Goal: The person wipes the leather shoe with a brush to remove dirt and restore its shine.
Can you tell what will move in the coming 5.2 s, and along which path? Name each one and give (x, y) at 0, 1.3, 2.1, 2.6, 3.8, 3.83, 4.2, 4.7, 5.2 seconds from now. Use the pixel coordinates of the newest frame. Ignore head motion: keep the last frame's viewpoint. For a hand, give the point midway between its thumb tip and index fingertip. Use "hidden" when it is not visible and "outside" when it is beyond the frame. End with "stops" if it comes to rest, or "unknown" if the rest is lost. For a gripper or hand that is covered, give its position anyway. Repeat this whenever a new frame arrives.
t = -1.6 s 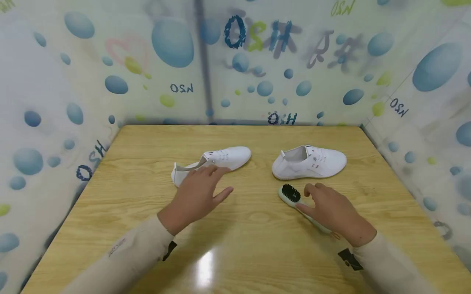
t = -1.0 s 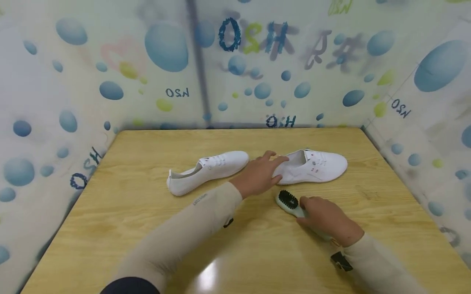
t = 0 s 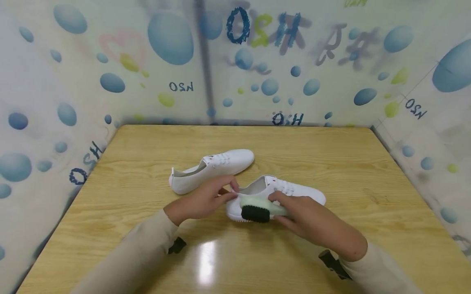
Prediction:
white leather shoe: (277, 192) (268, 191) (268, 191) (266, 192) stops
pale green shoe brush: (266, 208) (250, 199) (246, 203) (254, 204) (261, 204) (260, 204) (249, 204) (260, 204) (245, 203)
left hand: (233, 195) (230, 205) (232, 208) (230, 208) (226, 204) stops
right hand: (267, 211) (254, 202) (251, 207) (259, 205) (268, 206) (267, 206) (256, 207) (266, 207) (250, 208)

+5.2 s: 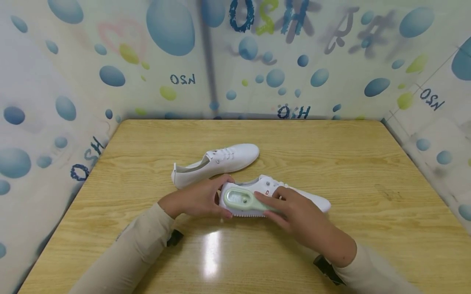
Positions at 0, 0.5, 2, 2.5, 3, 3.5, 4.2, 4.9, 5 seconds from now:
pale green shoe brush: (250, 200) (265, 200) (259, 200) (261, 201) (269, 202) (267, 203) (275, 201) (263, 200) (270, 201)
right hand: (256, 205) (271, 205) (266, 204) (268, 205) (276, 204) (274, 206) (281, 205) (270, 206) (274, 205)

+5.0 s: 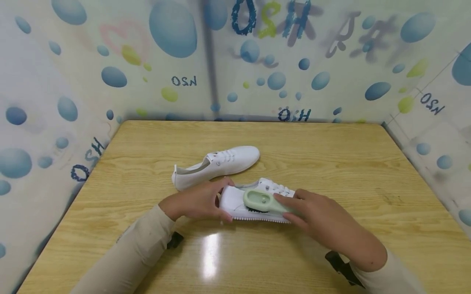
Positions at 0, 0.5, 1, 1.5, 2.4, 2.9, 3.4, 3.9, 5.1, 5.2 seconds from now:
white leather shoe: (270, 191) (271, 189) (271, 189) (270, 190) (270, 191) (270, 192) (270, 191) (270, 190) (265, 190) (261, 197)
pale green shoe brush: (270, 203) (278, 203) (278, 203) (274, 204) (270, 204) (257, 204) (276, 205) (272, 203) (282, 204) (286, 205)
right hand: (275, 208) (283, 207) (283, 208) (279, 209) (275, 209) (263, 208) (282, 209) (278, 207) (287, 208) (292, 208)

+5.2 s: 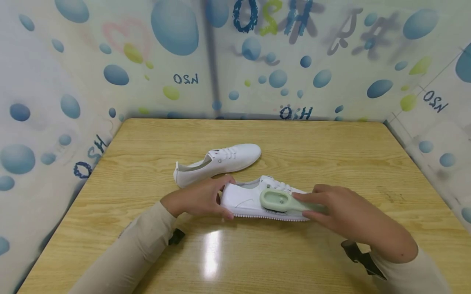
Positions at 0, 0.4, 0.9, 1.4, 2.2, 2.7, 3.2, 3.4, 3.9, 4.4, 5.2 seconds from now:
white leather shoe: (262, 194) (269, 187) (260, 197) (270, 187) (270, 201) (262, 192) (274, 201) (271, 201) (264, 203) (269, 203) (272, 202)
pale green shoe brush: (287, 202) (276, 200) (287, 201) (279, 200) (300, 203) (283, 200) (313, 204) (299, 205) (291, 203) (297, 205) (306, 204)
right hand: (293, 206) (281, 204) (293, 205) (284, 204) (301, 206) (287, 204) (315, 208) (302, 209) (294, 206) (298, 209) (308, 210)

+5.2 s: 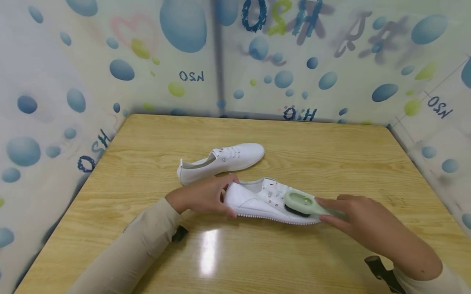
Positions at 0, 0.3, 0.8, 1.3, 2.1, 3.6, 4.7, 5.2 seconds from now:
pale green shoe brush: (310, 205) (292, 202) (309, 204) (316, 196) (315, 213) (328, 211) (336, 213) (319, 211)
right hand: (312, 211) (295, 207) (311, 209) (317, 202) (316, 220) (330, 222) (337, 226) (320, 221)

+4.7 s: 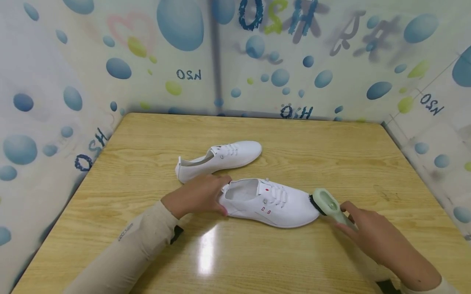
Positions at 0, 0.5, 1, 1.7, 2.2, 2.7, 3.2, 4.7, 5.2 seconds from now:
white leather shoe: (270, 204) (270, 203) (270, 204) (270, 204) (270, 204) (270, 204) (270, 203) (266, 187) (265, 191)
pale green shoe brush: (332, 208) (316, 207) (328, 211) (325, 208) (319, 216) (327, 203) (320, 212) (316, 186) (303, 177)
left hand: (225, 201) (224, 201) (225, 201) (225, 201) (225, 201) (224, 202) (225, 202) (221, 193) (220, 185)
right hand: (333, 221) (317, 216) (330, 223) (327, 220) (322, 225) (329, 214) (322, 222) (318, 195) (307, 183)

